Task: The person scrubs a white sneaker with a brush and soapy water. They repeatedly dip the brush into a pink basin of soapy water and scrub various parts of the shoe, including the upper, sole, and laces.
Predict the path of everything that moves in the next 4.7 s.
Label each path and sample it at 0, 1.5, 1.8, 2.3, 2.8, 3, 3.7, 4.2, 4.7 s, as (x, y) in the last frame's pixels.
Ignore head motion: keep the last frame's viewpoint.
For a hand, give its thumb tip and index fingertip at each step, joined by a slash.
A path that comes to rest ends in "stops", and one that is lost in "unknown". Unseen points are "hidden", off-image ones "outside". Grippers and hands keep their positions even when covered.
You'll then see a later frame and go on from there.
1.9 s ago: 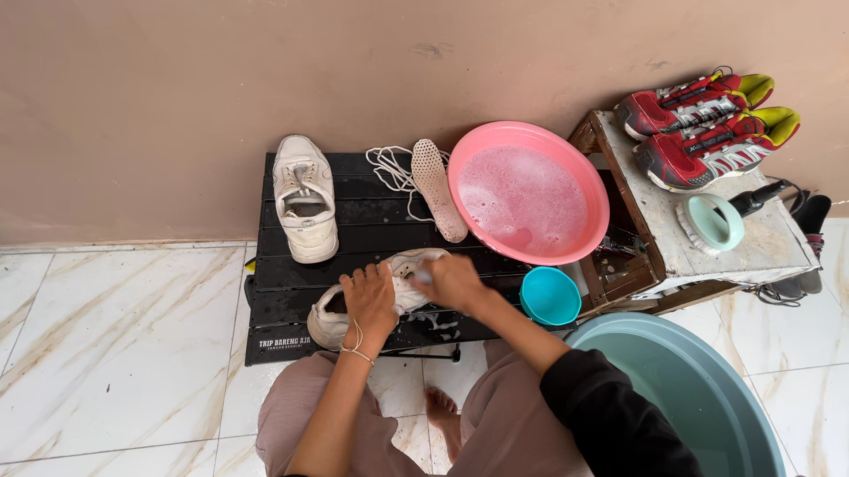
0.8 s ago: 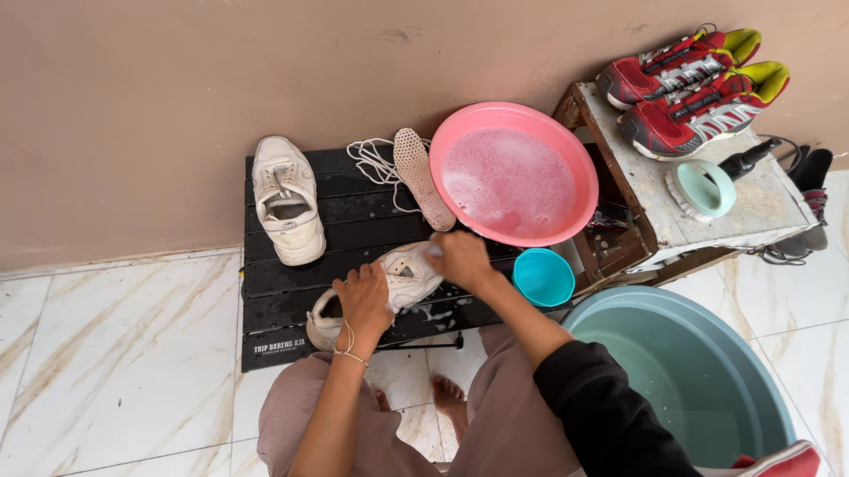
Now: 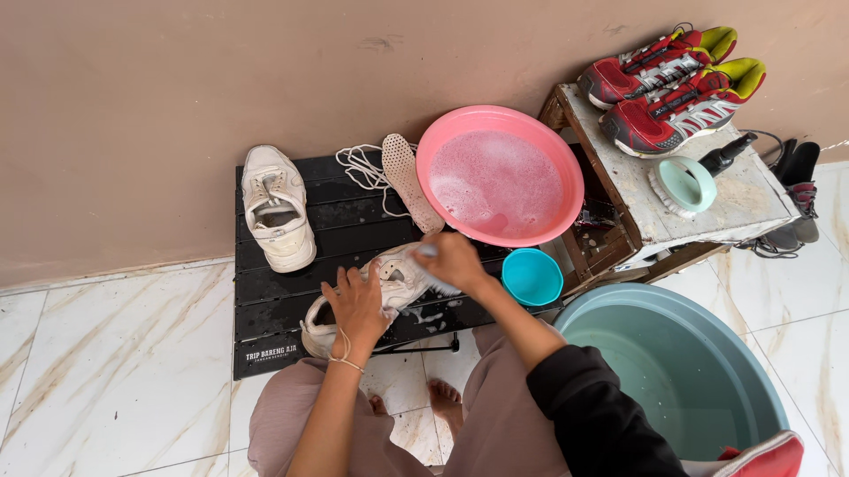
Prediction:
white sneaker: (373, 293) (373, 298) (374, 301) (372, 304) (360, 301) (356, 299) (370, 294) (362, 297) (382, 281)
grey scrub brush: (428, 256) (423, 252) (429, 254) (454, 245) (429, 253) (406, 287) (441, 254) (425, 263) (441, 256)
left hand: (386, 313)/(372, 260) (397, 311)/(380, 255) (397, 312)/(381, 254) (388, 320)/(391, 268) (388, 310)/(381, 267) (379, 301)/(377, 262) (400, 303)/(386, 250) (339, 294)/(322, 301) (330, 288)/(346, 256)
right hand: (411, 257)/(420, 251) (417, 255)/(428, 249) (424, 260)/(431, 249) (448, 226)/(450, 230) (417, 259)/(424, 255) (394, 301)/(401, 300) (430, 250)/(437, 247) (414, 266)/(424, 260) (432, 243)/(440, 242)

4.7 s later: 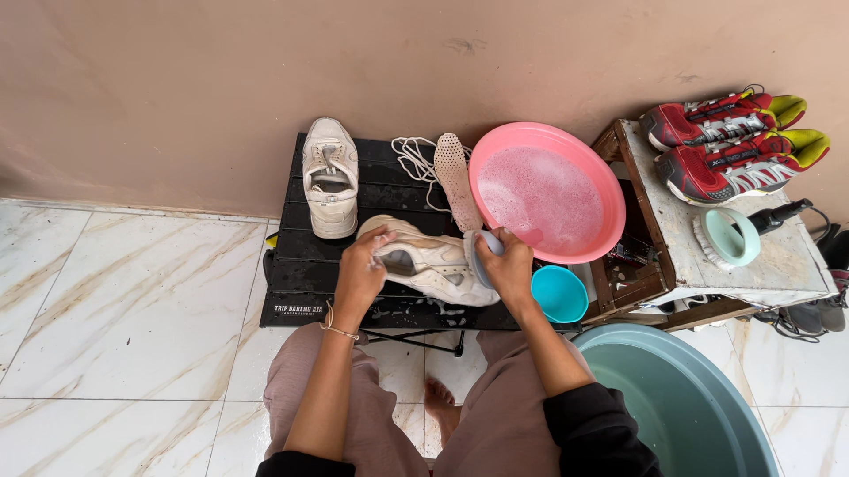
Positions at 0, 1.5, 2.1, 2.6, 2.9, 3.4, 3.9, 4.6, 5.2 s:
white sneaker: (424, 262) (423, 242) (418, 259) (426, 267) (420, 264) (423, 262) (421, 264) (412, 266) (419, 258)
grey scrub brush: (483, 252) (488, 251) (474, 258) (504, 267) (571, 294) (576, 290) (488, 227) (439, 246) (408, 270)
left hand: (377, 258)/(398, 231) (387, 235)/(371, 209) (405, 274)/(367, 245) (399, 228)/(383, 248) (381, 235)/(360, 271) (383, 238)/(365, 275) (386, 237)/(387, 261) (379, 249)/(369, 279) (392, 244)/(379, 268)
right hand: (478, 238)/(484, 239) (481, 240)/(484, 244) (468, 247)/(476, 251) (496, 245)/(501, 247) (554, 273)/(563, 275) (558, 279)/(564, 274) (469, 226)/(476, 222) (419, 254)/(432, 242) (392, 272)/(404, 266)

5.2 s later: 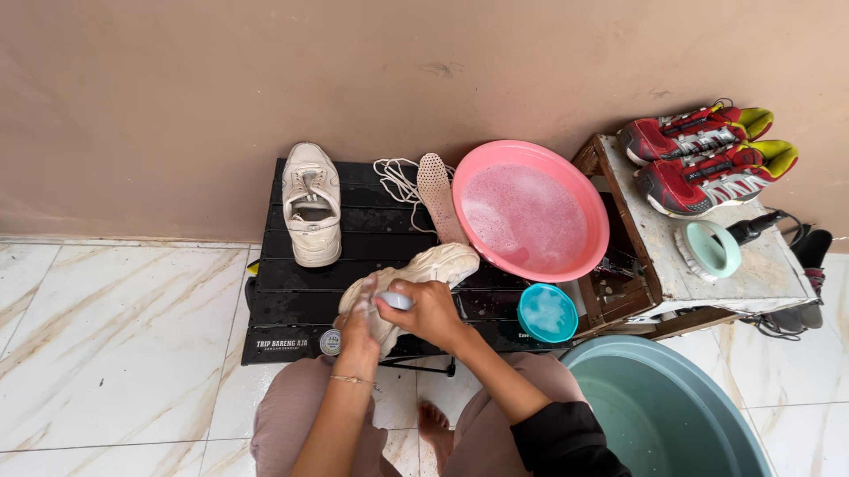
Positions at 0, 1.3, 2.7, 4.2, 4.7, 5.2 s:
grey scrub brush: (394, 301) (430, 257) (405, 306) (421, 274) (398, 340) (418, 288)
left hand: (377, 272)/(365, 296) (374, 276)/(367, 293) (387, 277)/(349, 295) (367, 263)/(353, 307) (369, 273)/(343, 309) (369, 267)/(348, 304)
right hand: (377, 304)/(390, 297) (418, 256)/(432, 249) (380, 314)/(398, 301) (406, 277)/(419, 269) (384, 355)/(392, 337) (400, 297)/(414, 281)

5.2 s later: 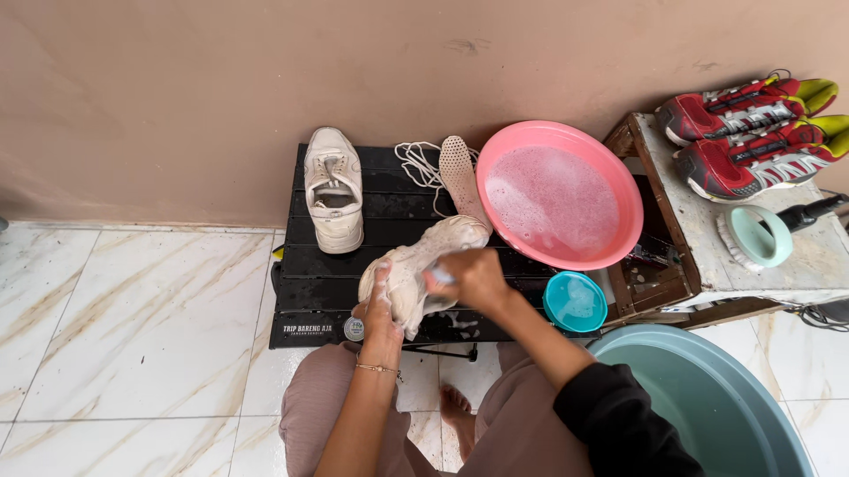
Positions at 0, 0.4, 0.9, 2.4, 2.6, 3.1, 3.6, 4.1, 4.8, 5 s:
white sneaker: (417, 272) (422, 274) (425, 276) (433, 324) (429, 320) (435, 315) (424, 303) (432, 289) (430, 303) (433, 303)
grey scrub brush: (440, 274) (459, 246) (408, 299) (452, 288) (460, 284) (494, 256) (448, 292) (409, 315) (431, 289) (478, 242)
left hand: (392, 253)/(371, 290) (400, 256)/(373, 288) (398, 259)/(361, 284) (425, 315)/(381, 329) (424, 310)/(380, 323) (416, 312)/(375, 328) (389, 302)/(365, 328) (402, 295)/(373, 323) (407, 304)/(380, 326) (408, 307)/(379, 330)
right hand: (423, 284)/(436, 267) (444, 250)/(460, 242) (387, 305)/(407, 297) (429, 295)/(447, 288) (437, 293)/(454, 282) (480, 255)/(503, 253) (435, 300)/(450, 287) (397, 332)/(409, 310) (420, 301)/(433, 284) (463, 242)/(480, 235)

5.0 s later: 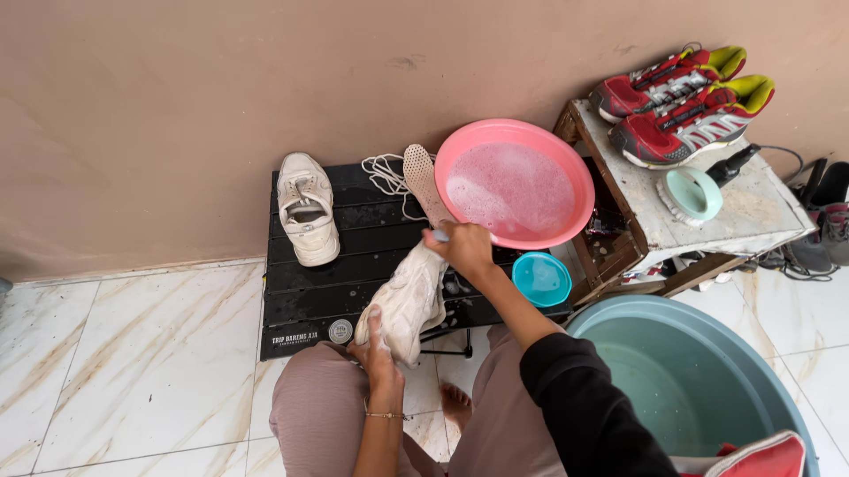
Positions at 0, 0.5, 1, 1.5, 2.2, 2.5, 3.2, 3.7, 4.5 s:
white sneaker: (405, 297) (391, 285) (382, 294) (383, 292) (382, 297) (380, 291) (379, 293) stops
grey scrub brush: (439, 236) (445, 249) (438, 257) (437, 256) (414, 295) (422, 272) (396, 307) (418, 296) (407, 289)
left hand: (379, 302)/(359, 329) (353, 280)/(338, 307) (400, 329)/(391, 308) (416, 319)/(409, 319) (412, 322)/(410, 324) (413, 319)/(409, 317) (407, 323)/(404, 314) (411, 337)/(407, 329) (420, 329)/(413, 330)
right hand: (424, 238)/(441, 230) (431, 246)/(448, 248) (424, 255)/(446, 260) (422, 252)/(444, 259) (402, 302)/(416, 294) (408, 278)/(418, 275) (387, 326)/(392, 329) (411, 304)/(416, 301) (398, 295)/(401, 284)

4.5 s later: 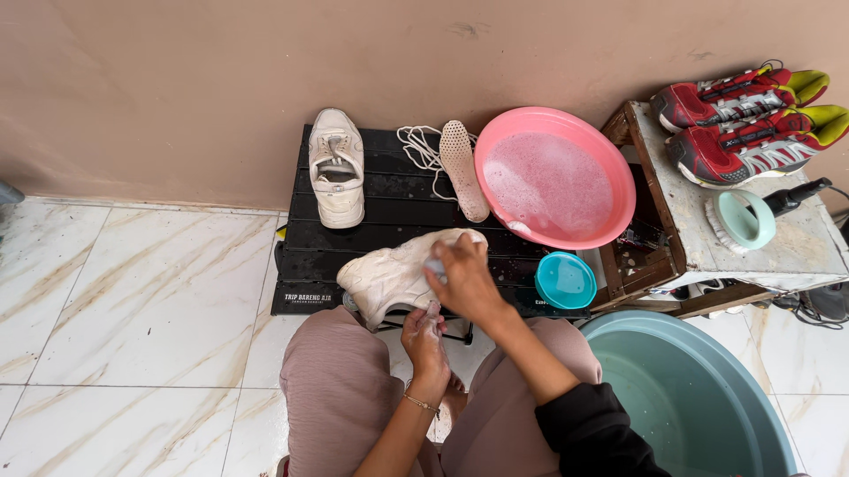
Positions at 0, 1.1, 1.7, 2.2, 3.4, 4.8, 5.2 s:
white sneaker: (403, 272) (403, 272) (403, 273) (402, 261) (438, 246) stops
grey scrub brush: (436, 268) (433, 289) (428, 298) (445, 261) (472, 250) (467, 249) (436, 270)
left hand: (435, 310)/(428, 309) (431, 322)/(425, 313) (426, 321)/(420, 317) (427, 293)/(419, 288) (413, 279)/(425, 242) (433, 280)/(431, 277) (435, 290)/(433, 276)
right hand: (426, 272)/(431, 261) (427, 302)/(425, 304) (420, 309)/(419, 302) (435, 271)/(433, 258) (462, 242)/(469, 236) (456, 249)/(462, 244) (428, 276)/(429, 264)

